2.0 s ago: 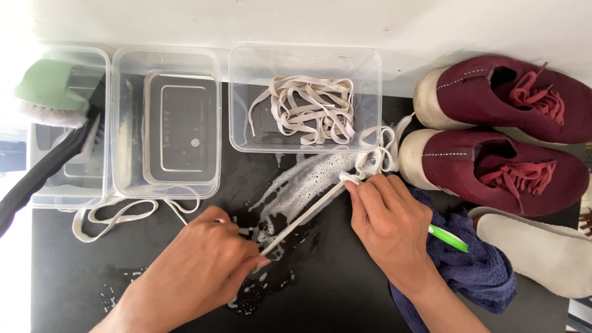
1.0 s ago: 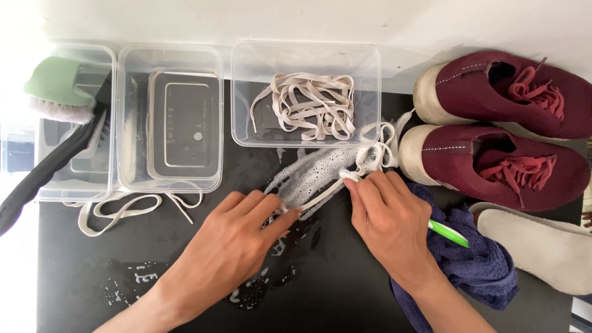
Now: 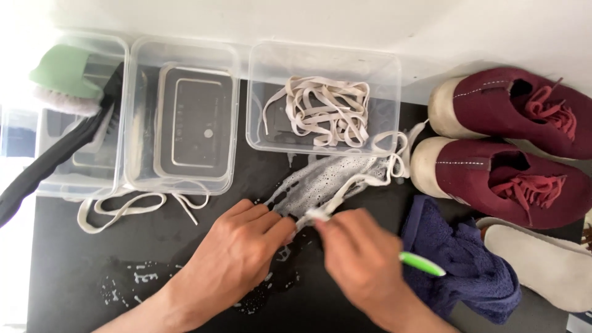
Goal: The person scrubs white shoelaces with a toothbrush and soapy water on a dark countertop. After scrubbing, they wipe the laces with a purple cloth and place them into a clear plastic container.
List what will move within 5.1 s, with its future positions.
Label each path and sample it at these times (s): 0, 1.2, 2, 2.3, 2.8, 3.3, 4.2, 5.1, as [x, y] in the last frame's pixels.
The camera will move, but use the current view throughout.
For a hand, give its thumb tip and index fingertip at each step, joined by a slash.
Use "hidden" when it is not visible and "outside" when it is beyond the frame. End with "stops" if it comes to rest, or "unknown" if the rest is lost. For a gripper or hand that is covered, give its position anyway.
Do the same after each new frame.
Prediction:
green and white toothbrush: [408, 258] [382, 258] [401, 241] [398, 245] [394, 262] [442, 243] [441, 243] [426, 237]
left hand: [272, 229]/[275, 245] [274, 225]/[267, 241] [300, 227]/[289, 229] [294, 228]/[288, 235] [287, 232]/[284, 239] [282, 239]/[277, 248] [291, 253]/[295, 238] [251, 281]/[288, 290]
right hand: [319, 223]/[327, 227] [298, 236]/[307, 249] [312, 214]/[332, 237] [311, 220]/[325, 227] [306, 234]/[312, 240] [367, 177]/[381, 204] [353, 187]/[369, 212] [337, 195]/[353, 219]

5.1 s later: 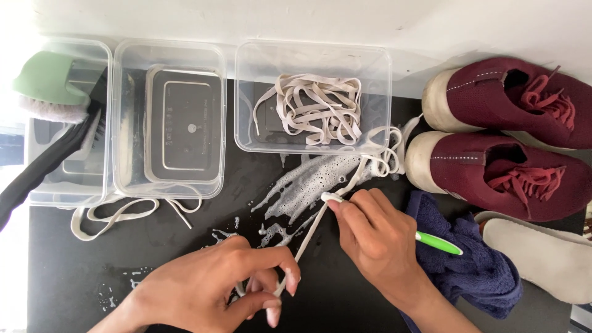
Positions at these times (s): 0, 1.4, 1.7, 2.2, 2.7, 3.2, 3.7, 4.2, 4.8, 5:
green and white toothbrush: [424, 238] [435, 246] [440, 254] [409, 271] [380, 255] [408, 251] [437, 243] [391, 256] [391, 253] [433, 246]
white shoelace: [340, 192] [324, 208] [326, 217] [353, 196] [349, 193] [346, 188] [340, 185] [350, 186] [348, 187] [335, 191]
left hand: [247, 287]/[284, 295] [173, 289]/[182, 296] [196, 286]/[192, 260] [281, 243]/[274, 245] [270, 231]/[268, 239] [269, 233]/[267, 241] stops
right hand: [332, 197]/[350, 221] [342, 198]/[363, 228] [345, 203]/[364, 232] [316, 234]/[322, 235] [293, 229]/[305, 244] [322, 214]/[330, 220] [361, 182]/[370, 197] [297, 227]/[313, 236] [293, 227]/[309, 241] [347, 190]/[364, 216]

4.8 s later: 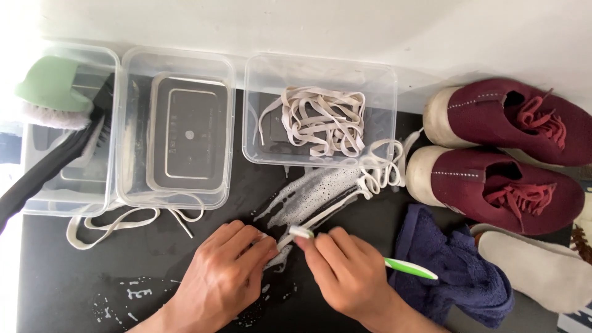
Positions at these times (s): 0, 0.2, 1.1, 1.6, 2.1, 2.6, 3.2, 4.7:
green and white toothbrush: [393, 264] [433, 257] [391, 263] [410, 259] [437, 254] [416, 257] [425, 256] [382, 269]
white shoelace: [350, 197] [337, 201] [347, 197] [346, 195] [339, 201] [344, 197] [355, 200] [352, 193]
left hand: [270, 243]/[268, 253] [269, 243]/[267, 254] [276, 247]/[269, 251] [271, 249]/[269, 254] [264, 252]/[267, 259] [280, 267]/[288, 257] [272, 242]/[267, 236] [261, 243]/[265, 256]
right hand: [296, 237]/[311, 250] [349, 201]/[365, 226] [299, 232]/[309, 245] [320, 223]/[326, 224] [358, 188]/[368, 201] [324, 214]/[331, 223] [330, 210]/[342, 225] [304, 243]/[295, 229]

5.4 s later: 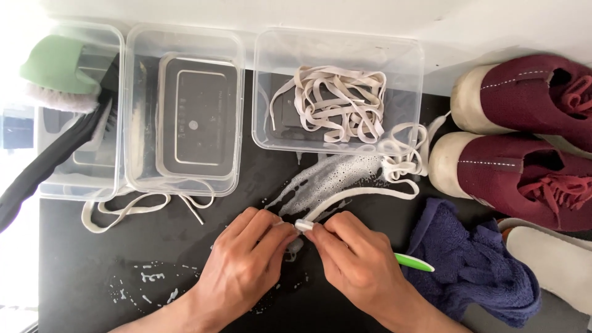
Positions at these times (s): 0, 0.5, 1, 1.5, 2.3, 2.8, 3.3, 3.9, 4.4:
green and white toothbrush: [402, 259] [416, 257] [429, 248] [414, 252] [428, 260] [425, 252] [418, 252] [406, 250] [409, 249]
white shoelace: [368, 191] [368, 190] [361, 190] [371, 201] [371, 186] [367, 186] [370, 181] stops
left hand: [290, 229]/[289, 233] [285, 225]/[284, 232] [280, 228]/[283, 236] [301, 239]/[296, 237] [258, 247]/[281, 255] [257, 248]/[278, 263] [306, 252]/[300, 247] [300, 237]/[311, 240] [301, 236]/[298, 246]
right hand: [311, 227]/[319, 234] [336, 223]/[319, 205] [337, 206]/[337, 195] [322, 217]/[325, 216] [331, 219]/[333, 210] [340, 212]/[336, 202] [325, 218]/[329, 207] [322, 220]/[325, 225] [324, 224]/[320, 223]

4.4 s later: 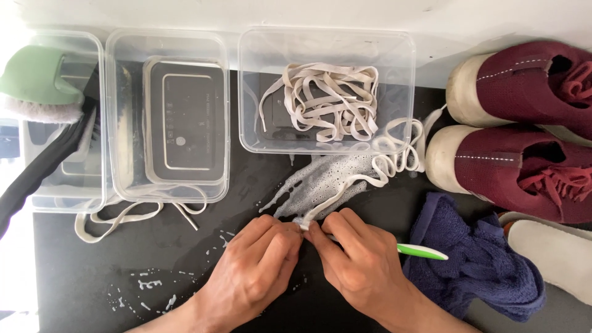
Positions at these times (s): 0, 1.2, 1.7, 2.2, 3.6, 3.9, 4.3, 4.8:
green and white toothbrush: [405, 249] [411, 255] [449, 245] [456, 248] [446, 245] [424, 250] [420, 249] [447, 245]
white shoelace: [363, 178] [365, 168] [370, 168] [367, 170] [359, 169] [359, 181] [356, 183] [364, 183]
left hand: [294, 239]/[292, 250] [304, 243]/[301, 245] [276, 240]/[291, 254] [250, 251]/[280, 260] [289, 243]/[290, 249] [302, 245]/[300, 235] [291, 237]/[289, 239] [288, 250]/[295, 248]
right hand: [318, 226]/[314, 225] [311, 228]/[320, 230] [358, 192]/[360, 193] [364, 187]/[367, 194] [354, 188]/[359, 192] [320, 218]/[330, 219] [315, 219]/[329, 224] [351, 190]/[360, 197]

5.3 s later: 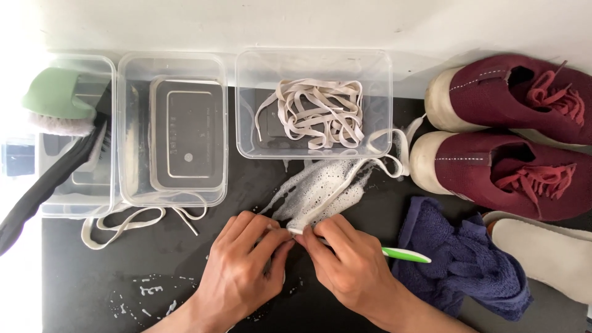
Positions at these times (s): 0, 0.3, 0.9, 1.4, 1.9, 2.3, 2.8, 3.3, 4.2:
green and white toothbrush: [390, 253] [411, 244] [396, 255] [436, 236] [397, 262] [393, 263] [438, 248] [440, 232] [393, 253]
white shoelace: [346, 182] [341, 186] [338, 192] [329, 201] [324, 201] [322, 203] [320, 204] [325, 213] [326, 204]
left hand: [289, 236]/[286, 239] [269, 231]/[282, 240] [292, 241]/[286, 245] [254, 268]/[272, 276] [301, 261]/[285, 237] [263, 241]/[281, 251] [274, 251]/[280, 261] [251, 272]/[273, 269] [296, 248]/[288, 258]
right hand: [306, 230]/[308, 231] [322, 212]/[336, 220] [308, 227]/[314, 228] [358, 184]/[357, 184] [308, 230]/[318, 231] [301, 235]/[316, 252] [349, 191]/[359, 198] [356, 176]/[364, 185] [308, 232]/[313, 236]

